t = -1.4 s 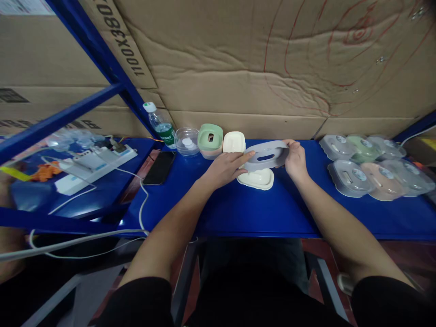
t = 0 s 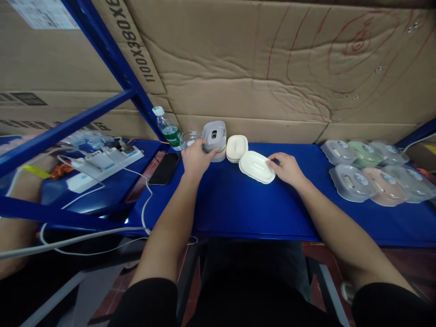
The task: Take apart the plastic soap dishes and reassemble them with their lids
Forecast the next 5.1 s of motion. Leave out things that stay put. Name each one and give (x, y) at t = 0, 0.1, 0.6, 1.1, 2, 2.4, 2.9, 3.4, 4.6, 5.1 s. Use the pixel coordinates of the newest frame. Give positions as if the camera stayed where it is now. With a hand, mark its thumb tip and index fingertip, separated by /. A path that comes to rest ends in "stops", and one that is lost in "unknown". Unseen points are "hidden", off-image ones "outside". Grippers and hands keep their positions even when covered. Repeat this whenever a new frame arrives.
cream soap dish base: (257, 167) (257, 161) (244, 147) (236, 145) stops
clear soap dish lid: (352, 182) (352, 182) (352, 182) (352, 182) (298, 171) (280, 167) (268, 175) (269, 170) (186, 126) (190, 141)
grey slotted soap dish tray: (352, 185) (352, 185) (352, 185) (352, 185) (297, 174) (279, 170) (268, 180) stops
left hand: (215, 150)/(207, 145) (215, 150)/(206, 145) (216, 151)/(207, 144) (217, 152)/(209, 144) (234, 154)/(231, 147) (247, 166)/(244, 159) (257, 184)/(258, 162) (248, 167)/(253, 158) (194, 141)/(188, 137) (196, 144)/(189, 141)
right hand: (268, 161)/(267, 163) (268, 160)/(268, 160) (250, 147)/(257, 145) (242, 152)/(246, 148) unknown

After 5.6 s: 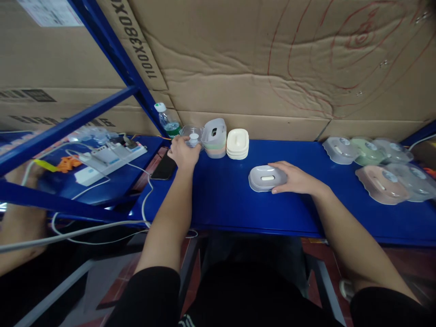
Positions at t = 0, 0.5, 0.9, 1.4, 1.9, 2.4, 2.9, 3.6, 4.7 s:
grey slotted soap dish tray: (267, 178) (268, 170) (265, 169) (263, 170) (263, 172) (265, 167) (265, 162) (265, 161) (252, 160)
left hand: (199, 146)/(190, 140) (194, 138)/(182, 131) (259, 182)/(260, 159) (258, 187)/(260, 158) (256, 187)/(259, 159) (255, 190)/(258, 154) (251, 187)/(257, 150) (237, 169)/(249, 151) (236, 146)/(238, 150)
right hand: (271, 194)/(265, 166) (269, 185)/(270, 156) (266, 183)/(268, 158) (265, 183)/(265, 160) (264, 183)/(265, 161) (270, 167)/(270, 160) (277, 157)/(272, 161) (284, 151)/(268, 159) (264, 181)/(265, 154)

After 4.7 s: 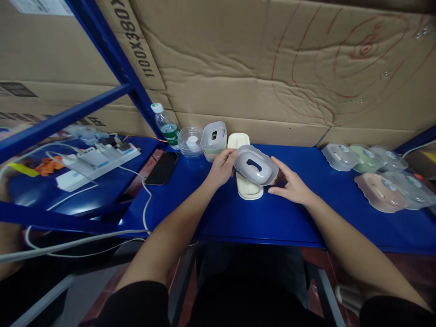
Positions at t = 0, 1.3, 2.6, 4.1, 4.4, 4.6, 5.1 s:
grey slotted soap dish tray: (255, 165) (216, 125) (215, 132) stops
cream soap dish base: (249, 186) (249, 186) (249, 186) (262, 155) (250, 145) (248, 142) (239, 145)
left hand: (238, 151)/(239, 155) (220, 149)/(205, 134) (221, 148)/(204, 130) (245, 162)/(240, 164) (242, 153)/(240, 160) (237, 152)/(239, 158) (240, 155)/(241, 162)
right hand: (268, 188)/(268, 159) (223, 137)/(223, 135) (220, 144)/(219, 131) (288, 140)/(272, 147) (259, 146)/(256, 142) (249, 150)/(256, 139) (244, 158)/(248, 145)

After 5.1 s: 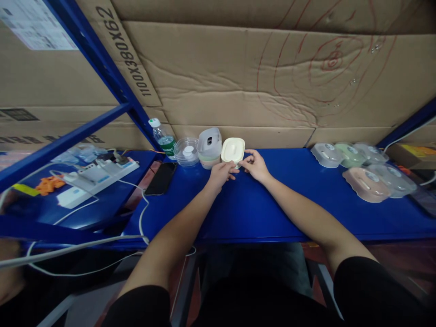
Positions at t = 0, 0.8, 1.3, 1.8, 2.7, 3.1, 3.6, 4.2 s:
clear soap dish lid: (327, 153) (331, 154) (288, 158) (263, 174) (184, 117) (189, 144) (189, 149) (188, 149)
grey slotted soap dish tray: (326, 156) (331, 157) (287, 161) (261, 183) stops
left hand: (234, 161)/(236, 167) (244, 175)/(243, 169) (247, 180)/(248, 173) (248, 178)/(248, 166) (188, 141)/(182, 138) (188, 149)/(180, 145) (193, 152)/(185, 150) (193, 154)/(191, 153)
right hand: (238, 163)/(242, 150) (299, 151)/(306, 139) (287, 167)/(289, 155) (269, 176)/(265, 168) (262, 186)/(258, 171) (262, 187)/(258, 172) (263, 189)/(258, 171) (266, 201)/(256, 171)

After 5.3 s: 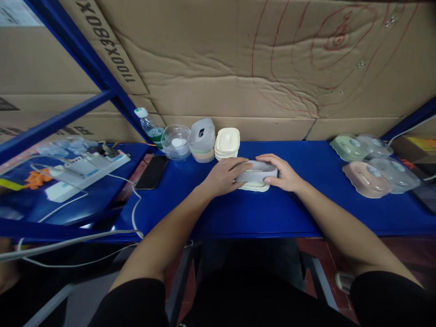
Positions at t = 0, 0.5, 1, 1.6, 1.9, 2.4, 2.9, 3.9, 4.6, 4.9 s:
grey slotted soap dish tray: (257, 173) (263, 163) (201, 128) stops
cream soap dish base: (255, 187) (255, 187) (255, 187) (252, 180) (252, 180) (252, 178) (254, 172) (246, 125) (228, 137) (227, 138)
left hand: (245, 179)/(253, 165) (248, 184)/(251, 171) (202, 142)/(186, 131) (205, 144)/(189, 129) (207, 144)/(187, 126) (209, 144)/(185, 124) (208, 144)/(186, 124) (211, 146)/(188, 127) stops
right hand: (263, 182)/(255, 161) (289, 142)/(272, 146) (256, 180)/(253, 164) (257, 196)/(250, 170) (258, 195)/(250, 170) (261, 194)/(251, 170) (261, 185)/(263, 172) (255, 128)/(259, 134) (228, 139)/(237, 150) (225, 149)/(239, 157)

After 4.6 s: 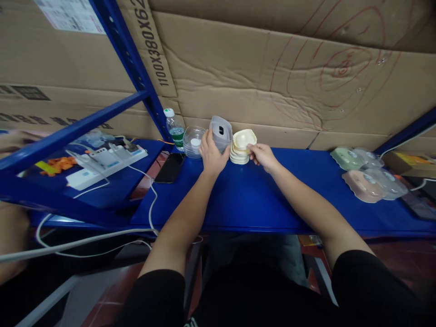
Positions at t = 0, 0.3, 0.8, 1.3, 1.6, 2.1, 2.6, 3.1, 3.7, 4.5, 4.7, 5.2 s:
clear soap dish lid: (363, 185) (363, 185) (363, 185) (353, 177) (302, 163) (288, 165) (274, 171) (280, 166) (283, 163) (201, 132) (201, 139) (202, 140)
pink soap dish: (362, 188) (362, 188) (362, 188) (352, 180) (300, 166) (286, 168) (271, 176) stops
left hand: (229, 147)/(211, 129) (230, 148)/(211, 129) (231, 146)/(208, 129) (246, 156)/(229, 133) (249, 163)/(242, 142) (257, 170)/(257, 163) (259, 178)/(265, 167) (258, 170)/(261, 162) (262, 175)/(261, 172) (200, 140)/(193, 134) (203, 142)/(194, 135) (201, 144)/(192, 135)
right hand: (245, 142)/(251, 153) (241, 150)/(253, 158) (281, 150)/(284, 152) (305, 160)/(314, 151) (288, 171)/(293, 154) (282, 177)/(282, 157) (271, 185)/(265, 165) (279, 170)/(276, 157) (300, 153)/(290, 145) (278, 169)/(274, 160) (276, 171)/(272, 162) (273, 191)/(265, 168)

